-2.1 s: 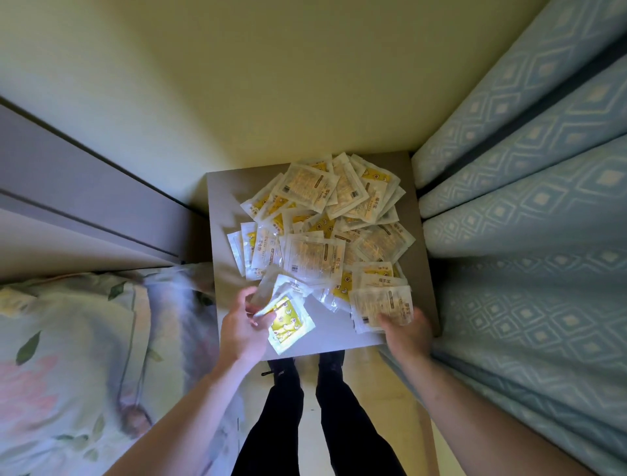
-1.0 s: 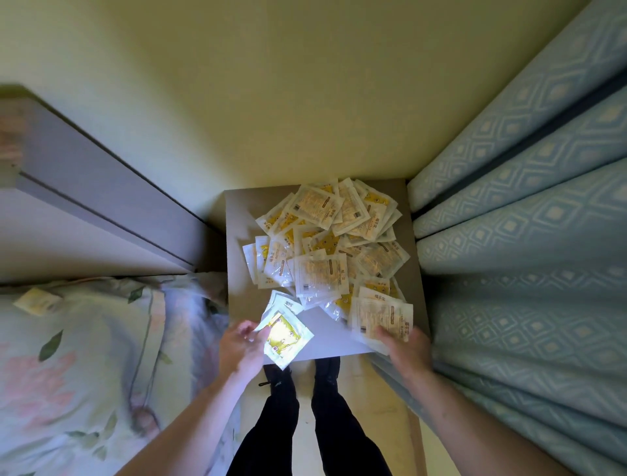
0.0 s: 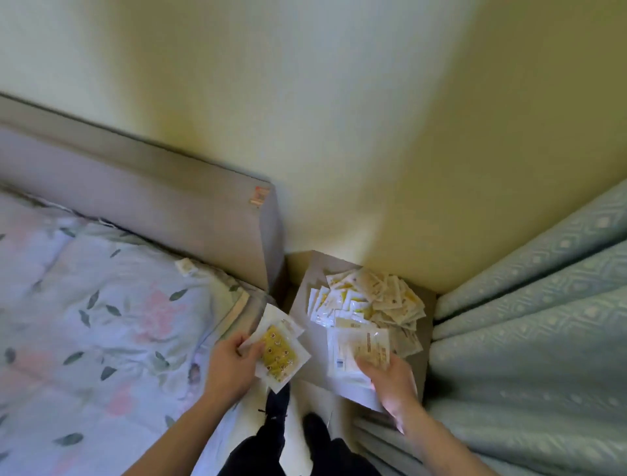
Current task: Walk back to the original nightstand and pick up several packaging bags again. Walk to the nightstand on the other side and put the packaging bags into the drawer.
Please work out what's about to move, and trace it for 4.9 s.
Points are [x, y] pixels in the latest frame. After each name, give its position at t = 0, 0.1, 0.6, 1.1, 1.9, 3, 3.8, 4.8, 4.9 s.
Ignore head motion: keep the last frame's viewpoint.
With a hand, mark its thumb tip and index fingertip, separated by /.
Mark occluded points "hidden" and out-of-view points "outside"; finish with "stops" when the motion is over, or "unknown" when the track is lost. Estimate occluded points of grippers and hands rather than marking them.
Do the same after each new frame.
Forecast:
bunch of yellow and white packaging bags: [276, 348] [257, 368] outside hidden hidden hidden hidden hidden hidden
bunch of white printed packaging bags: [359, 352] [341, 347] outside outside hidden hidden hidden hidden hidden
left hand: [262, 344]/[251, 357] [236, 366]/[226, 386] outside unknown
right hand: [357, 360]/[362, 353] [341, 356]/[343, 350] outside outside unknown

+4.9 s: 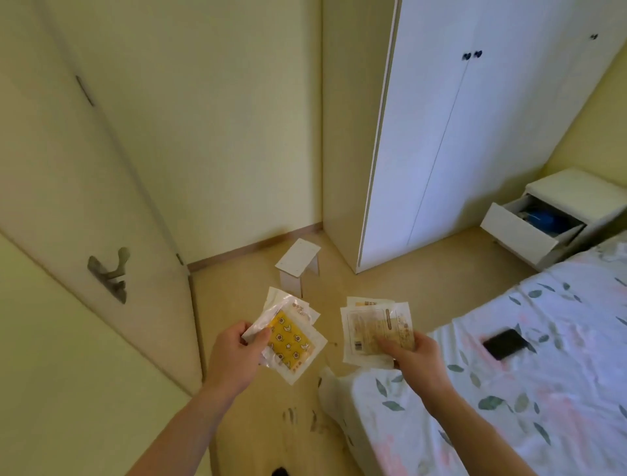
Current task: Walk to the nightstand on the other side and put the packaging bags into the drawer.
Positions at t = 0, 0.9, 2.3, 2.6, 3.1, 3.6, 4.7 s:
bunch of yellow and white packaging bags: [289, 337] [351, 172] [526, 143] [535, 144] [542, 155] [534, 178] [543, 194]
bunch of white printed packaging bags: [377, 332] [403, 201] [574, 170] [579, 174] [570, 195] [558, 217] [546, 206]
left hand: [268, 329]/[266, 340] [342, 160]/[340, 165] [525, 132]/[521, 135] [531, 137]/[527, 139] [540, 151]/[537, 151] [531, 174]/[528, 174] [540, 193]/[531, 191]
right hand: [379, 343]/[380, 336] [398, 189]/[401, 192] [574, 157]/[577, 157] [580, 163]/[583, 164] [574, 185]/[575, 189] [560, 210]/[558, 211] [545, 197]/[546, 202]

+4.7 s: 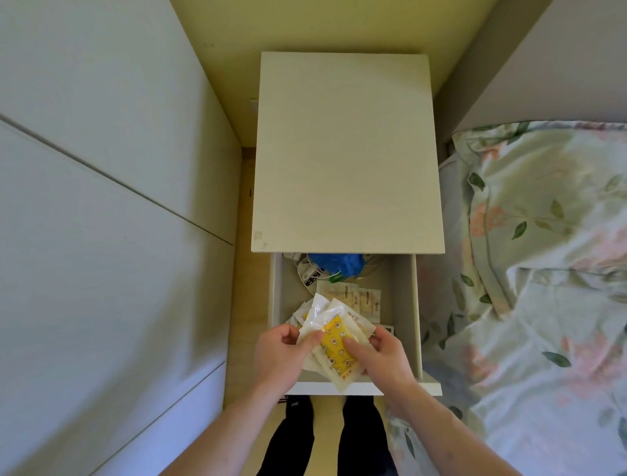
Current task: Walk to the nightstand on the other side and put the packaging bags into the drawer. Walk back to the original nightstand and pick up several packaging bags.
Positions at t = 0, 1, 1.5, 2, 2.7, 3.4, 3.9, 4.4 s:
bunch of yellow and white packaging bags: [334, 340] [352, 333] [345, 295] hidden hidden hidden hidden hidden
left hand: [321, 331]/[303, 350] [295, 340]/[294, 348] [309, 331]/[309, 336] [516, 378]/[522, 367] unknown
right hand: [344, 338]/[350, 326] [365, 339]/[373, 324] [379, 320]/[393, 303] outside unknown

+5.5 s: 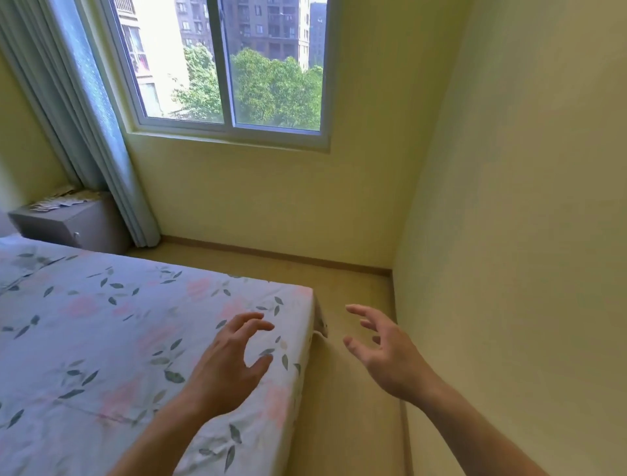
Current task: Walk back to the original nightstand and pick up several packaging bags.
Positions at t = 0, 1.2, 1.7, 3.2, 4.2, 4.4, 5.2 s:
left hand: [272, 355]/[274, 329] [301, 183]/[295, 173] [290, 155]/[283, 147] [135, 138]/[125, 134] [63, 154]/[56, 154] [58, 159]/[50, 161] [62, 191]/[55, 191]
right hand: [343, 336]/[346, 305] [334, 160]/[329, 151] [308, 141]/[302, 134] [148, 130]/[139, 128] [80, 149]/[77, 150] [76, 157]/[74, 157] [80, 193]/[89, 191]

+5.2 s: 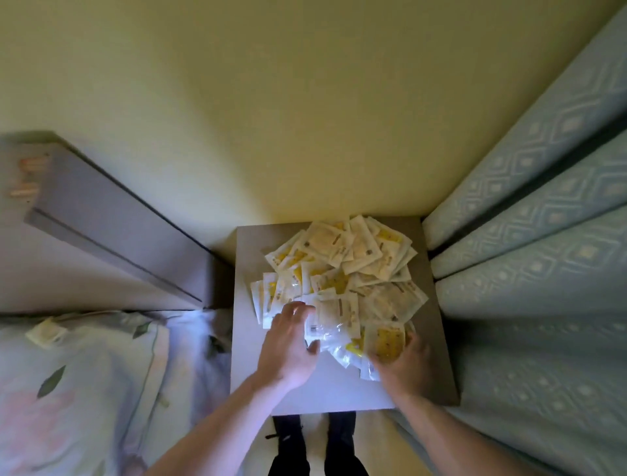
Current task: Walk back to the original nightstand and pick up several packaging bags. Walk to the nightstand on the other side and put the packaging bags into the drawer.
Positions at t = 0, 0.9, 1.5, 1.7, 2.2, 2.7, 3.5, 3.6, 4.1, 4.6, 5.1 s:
bunch of shiny white packaging bags: [330, 317] [329, 340] [327, 340] [333, 343] [327, 345] [299, 361] [287, 372] [285, 376] outside outside hidden
bunch of yellow-faced packaging bags: [385, 343] [403, 307] [420, 345] [399, 364] [393, 366] [383, 367] [379, 369] [383, 372] [354, 396] outside hidden
left hand: [318, 338]/[313, 308] [319, 343]/[310, 328] [327, 352]/[316, 350] [327, 352]/[307, 352] [323, 345]/[311, 354] [292, 362]/[279, 344] [279, 373]/[267, 350] [272, 381]/[263, 357] outside unknown
right hand: [363, 353]/[401, 337] [394, 306]/[409, 309] [417, 344]/[415, 339] [394, 366]/[397, 364] [383, 363]/[400, 358] [379, 367]/[382, 365] [373, 367]/[379, 366] [377, 373]/[382, 370] [352, 419]/[369, 420] outside unknown

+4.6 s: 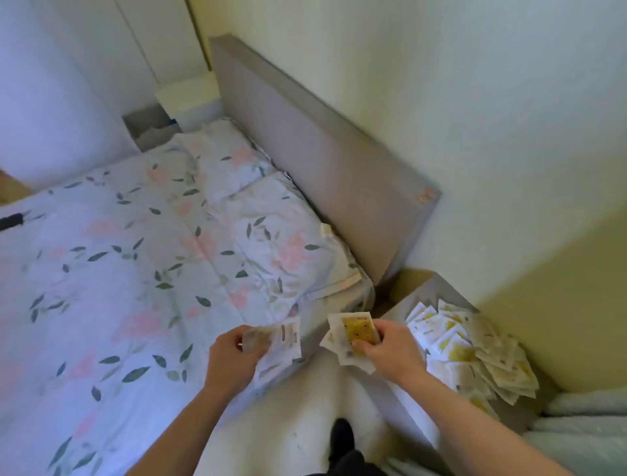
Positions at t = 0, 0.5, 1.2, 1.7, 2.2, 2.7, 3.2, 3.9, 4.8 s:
bunch of shiny white packaging bags: [275, 345] outside outside hidden hidden hidden outside outside outside
bunch of yellow-faced packaging bags: [353, 338] [27, 458] outside hidden hidden outside outside outside outside
left hand: [265, 341]/[264, 342] outside unknown
right hand: [353, 345]/[357, 341] [37, 465]/[37, 461] outside unknown

